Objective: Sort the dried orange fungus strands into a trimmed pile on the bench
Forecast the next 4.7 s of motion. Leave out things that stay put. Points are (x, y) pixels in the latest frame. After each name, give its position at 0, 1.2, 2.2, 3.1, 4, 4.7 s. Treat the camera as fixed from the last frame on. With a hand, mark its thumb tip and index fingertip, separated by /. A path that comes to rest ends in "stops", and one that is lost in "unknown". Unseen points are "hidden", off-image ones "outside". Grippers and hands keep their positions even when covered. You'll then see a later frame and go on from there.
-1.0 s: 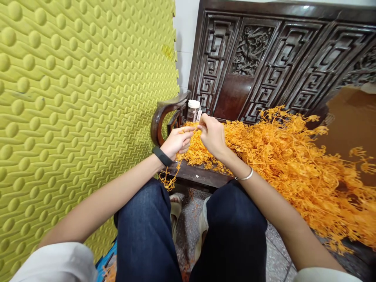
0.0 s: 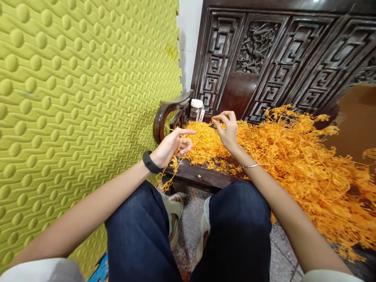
bare branching orange stem: (173, 167) (190, 170) (188, 161) (182, 169) (182, 172) (192, 177)
left hand: (188, 129)/(198, 133) (202, 136)/(202, 128) (203, 143)/(200, 150) (194, 141)/(197, 145) (197, 151)/(197, 155) (203, 166)/(207, 171)
right hand: (216, 120)/(214, 121) (191, 151)/(195, 148) (201, 153)/(211, 145) (199, 143)/(202, 143) (203, 150)/(205, 149) (211, 164)/(212, 163)

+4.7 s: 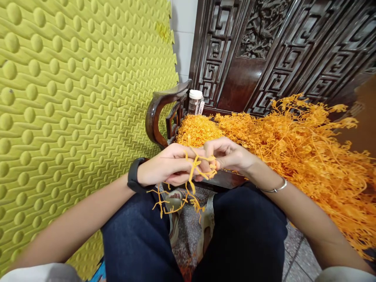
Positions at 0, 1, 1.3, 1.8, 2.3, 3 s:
bare branching orange stem: (189, 185) (191, 150) (188, 140) (183, 140) (195, 131) (198, 129)
left hand: (203, 172)/(207, 177) (190, 134)/(201, 126) (192, 137)/(200, 119) (190, 139)/(192, 106) (193, 137)/(195, 132) (200, 147)/(198, 144)
right hand: (212, 169)/(213, 167) (218, 124)/(223, 114) (211, 131)/(212, 128) (200, 149)/(200, 152) (221, 125)/(217, 128) (225, 119)/(223, 123)

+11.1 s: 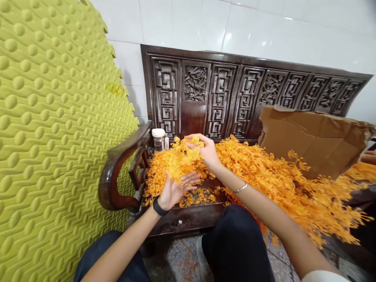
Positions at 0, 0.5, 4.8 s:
orange sprig with leafy tufts: (183, 158) (173, 185) (181, 198)
left hand: (170, 169)/(196, 173) (174, 171)/(170, 162) (186, 172)/(184, 172)
right hand: (187, 144)/(187, 140) (189, 185)/(184, 189) (229, 211)/(229, 217)

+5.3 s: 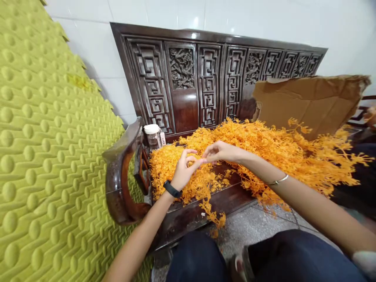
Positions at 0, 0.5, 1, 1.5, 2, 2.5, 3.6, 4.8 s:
orange sprig with leafy tufts: (204, 192) (206, 185) (189, 190) (199, 192) (203, 192) (207, 194) (207, 190) (197, 188)
left hand: (203, 159)/(196, 154) (197, 152)/(193, 162) (189, 155)/(187, 162) (187, 157)/(188, 160) (191, 159)/(192, 163) (195, 160)/(194, 158) (193, 167)/(190, 166) (200, 176)/(198, 173)
right hand: (204, 163)/(203, 162) (186, 149)/(190, 146) (182, 155)/(183, 155) (183, 156)/(185, 157) (187, 157)/(189, 158) (190, 151)/(192, 155) (192, 168)/(188, 167) (194, 169)/(198, 165)

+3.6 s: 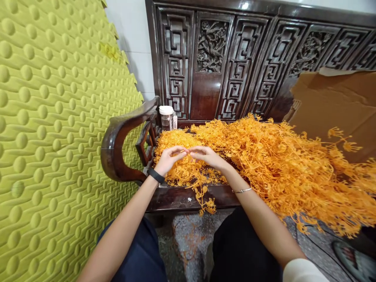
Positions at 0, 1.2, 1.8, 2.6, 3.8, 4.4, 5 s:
orange sprig with leafy tufts: (198, 180) (189, 175) (191, 169) (180, 186) (189, 185) (188, 187) (190, 184)
left hand: (189, 154)/(188, 153) (195, 165)/(195, 162) (195, 157)/(192, 163) (197, 159)/(202, 151) (192, 161)/(187, 151) (194, 161)/(189, 160) (192, 156)/(188, 156)
right hand: (190, 155)/(187, 154) (190, 157)/(197, 155) (194, 152)/(198, 152) (200, 144)/(201, 149) (188, 161)/(184, 157) (196, 150)/(196, 154) (189, 161)/(189, 159)

